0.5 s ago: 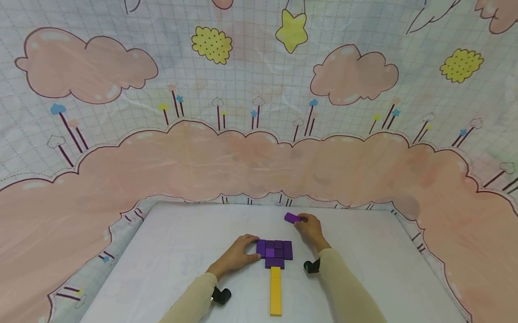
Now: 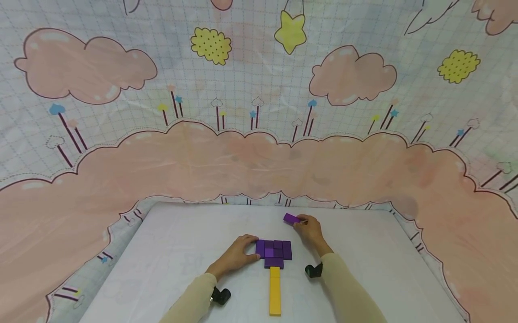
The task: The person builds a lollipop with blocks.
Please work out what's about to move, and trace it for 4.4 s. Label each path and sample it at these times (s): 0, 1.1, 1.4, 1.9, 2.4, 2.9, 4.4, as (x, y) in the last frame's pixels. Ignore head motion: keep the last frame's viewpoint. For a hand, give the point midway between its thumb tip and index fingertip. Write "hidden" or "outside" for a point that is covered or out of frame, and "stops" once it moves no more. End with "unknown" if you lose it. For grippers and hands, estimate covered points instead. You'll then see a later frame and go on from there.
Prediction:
purple rectangular block: (291, 220) (287, 222) (284, 225) (280, 227) (277, 230) (275, 233) (273, 236)
right hand: (290, 221) (286, 224) (283, 226) (280, 228) (276, 230) stops

